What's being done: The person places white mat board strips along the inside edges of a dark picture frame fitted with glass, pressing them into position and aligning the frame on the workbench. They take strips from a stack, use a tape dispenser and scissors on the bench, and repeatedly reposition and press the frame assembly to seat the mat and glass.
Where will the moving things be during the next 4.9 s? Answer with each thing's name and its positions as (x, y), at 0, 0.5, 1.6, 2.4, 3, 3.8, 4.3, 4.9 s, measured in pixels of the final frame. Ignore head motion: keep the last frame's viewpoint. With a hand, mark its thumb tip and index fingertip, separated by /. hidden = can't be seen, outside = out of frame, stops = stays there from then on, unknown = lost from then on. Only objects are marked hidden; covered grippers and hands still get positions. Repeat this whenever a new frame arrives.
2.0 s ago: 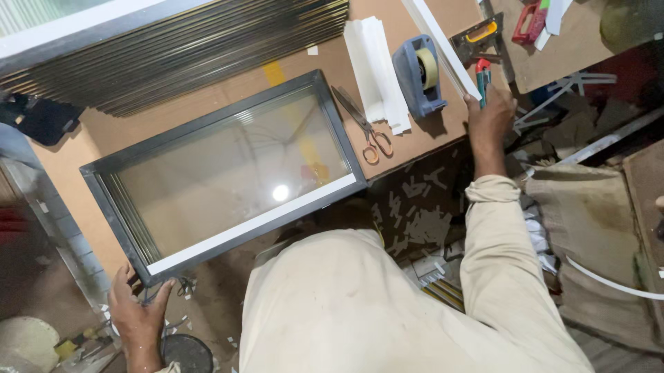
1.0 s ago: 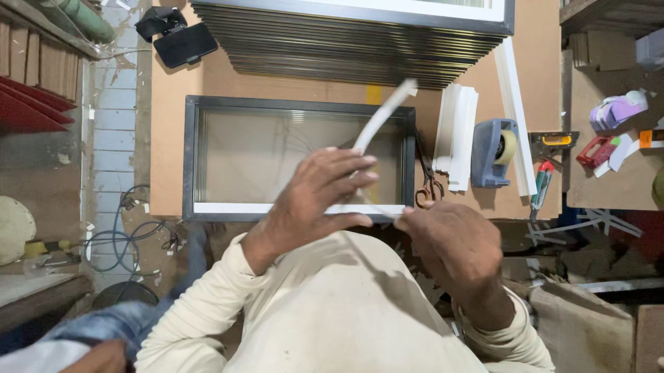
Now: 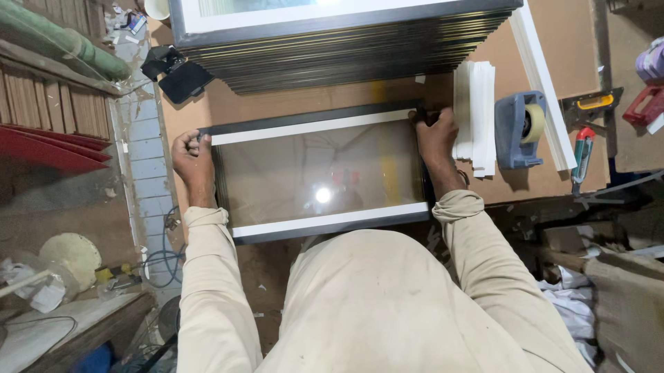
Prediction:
short white mat strip: hidden hidden (500, 127) (456, 173) (453, 207) (502, 224) (498, 223) (531, 244)
left hand: (209, 124)/(195, 119) (180, 128)/(180, 127) (188, 175)/(191, 171) (473, 220)/(485, 187) (465, 224)/(463, 211) (463, 222)/(462, 196) (511, 240)/(506, 237) (537, 263)/(522, 240)
right hand: (411, 106)/(430, 105) (454, 118)/(467, 118) (506, 156)/(507, 158) (504, 222)/(496, 227) (528, 247)/(543, 244) (565, 241)/(581, 230) (530, 253)/(542, 242) (540, 212)/(558, 212)

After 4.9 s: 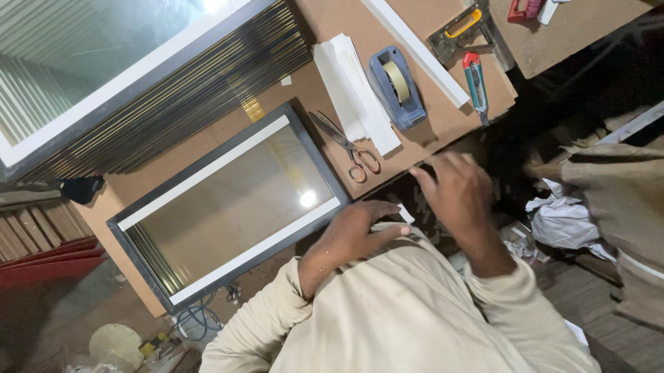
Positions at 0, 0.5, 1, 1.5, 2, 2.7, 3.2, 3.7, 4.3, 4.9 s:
short white mat strip: hidden (371, 110) (309, 177) (309, 174) (304, 165) (309, 161) stops
left hand: (408, 234)/(400, 212) (351, 222)/(344, 202) (326, 207)/(326, 190) (305, 192)/(311, 190) (301, 199)/(290, 179) (311, 201)/(300, 173) (316, 208)/(302, 173) stops
right hand: (414, 174)/(430, 167) (377, 144)/(385, 146) (348, 223)/(345, 238) (312, 179)/(314, 182) (305, 168)/(319, 165) (332, 197)/(343, 182) (334, 200)/(343, 184) (381, 136)/(395, 120) (417, 109)/(415, 114) (417, 121)/(420, 119)

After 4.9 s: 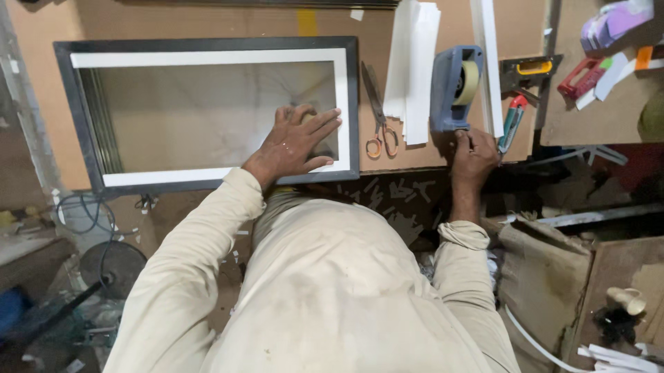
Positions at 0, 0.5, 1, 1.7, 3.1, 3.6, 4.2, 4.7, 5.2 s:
left hand: (331, 164)/(337, 119) (324, 157)/(333, 119) (323, 159)/(333, 119) (326, 163)/(333, 119) (342, 129)/(342, 120) (339, 125)/(340, 120) (341, 121)/(332, 62) (339, 119)/(341, 59) (340, 118)/(342, 62)
right hand: (460, 129)/(462, 130) (344, 166)/(341, 144) (329, 165)/(333, 143) (341, 166)/(359, 153) (460, 126)/(456, 134) (461, 129)/(465, 130) (430, 116)/(428, 119) (370, 38)/(370, 40) (336, 38)/(341, 21)

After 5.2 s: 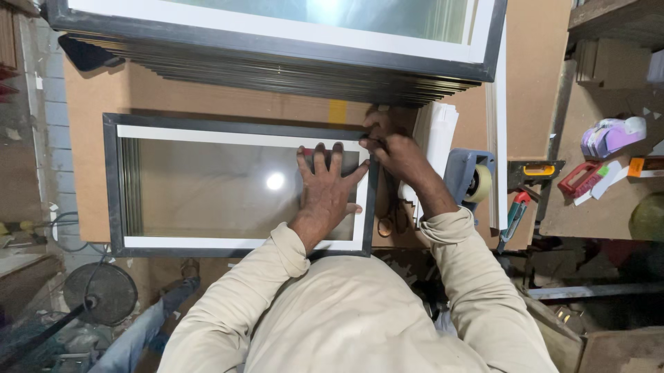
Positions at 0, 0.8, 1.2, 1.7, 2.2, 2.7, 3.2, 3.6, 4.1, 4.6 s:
short white mat strip: hidden hidden hidden hidden (442, 189) (406, 224) (330, 228) (260, 222) (212, 203) (134, 190)
left hand: (359, 213)/(367, 165) (358, 212)/(367, 163) (359, 213)/(366, 164) (361, 218)/(350, 147) (364, 218)/(349, 150) (405, 249)/(409, 222) (332, 229)/(339, 226) (261, 228)/(270, 217) (214, 215)/(205, 197) (135, 198)/(119, 184)
right hand: (364, 144)/(370, 129) (358, 149)/(370, 146) (382, 164)/(367, 146) (410, 194)/(424, 183) (423, 223)/(426, 228) (403, 268)/(392, 270) (476, 210)/(468, 215) (475, 228)/(470, 230) (470, 228)/(475, 228) (365, 278)/(366, 278)

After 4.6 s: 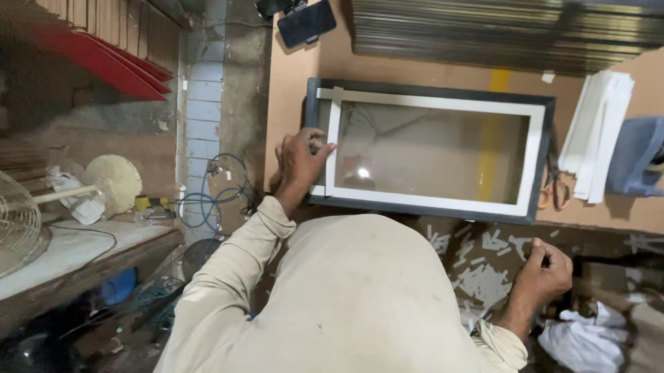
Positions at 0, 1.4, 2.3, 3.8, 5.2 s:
short white mat strip: (333, 142) (314, 139) stops
left hand: (334, 149)/(322, 136) (308, 184)/(312, 140) (312, 191)/(315, 141) (313, 183)/(314, 143) (313, 180)/(314, 141)
right hand: (540, 243)/(540, 244) (350, 234)/(356, 224) (322, 221)/(329, 195) (320, 217)/(332, 188) (305, 189)/(314, 172)

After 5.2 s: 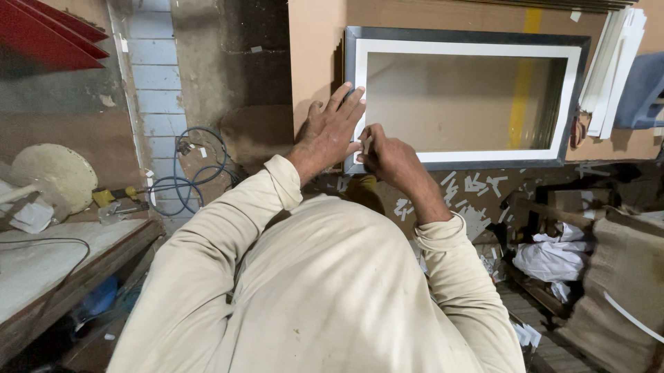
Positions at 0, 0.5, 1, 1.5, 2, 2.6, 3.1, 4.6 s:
left hand: (360, 146)/(361, 102) (361, 148)/(361, 101) (357, 165)/(359, 104) (359, 158)/(343, 110) (367, 166)/(358, 161) (376, 172)/(365, 165) (400, 115)/(389, 110) (414, 76)/(376, 51)
right hand: (359, 157)/(369, 136) (371, 160)/(395, 143) (371, 160)/(391, 147) (601, 130)/(607, 135) outside outside outside (370, 27)/outside

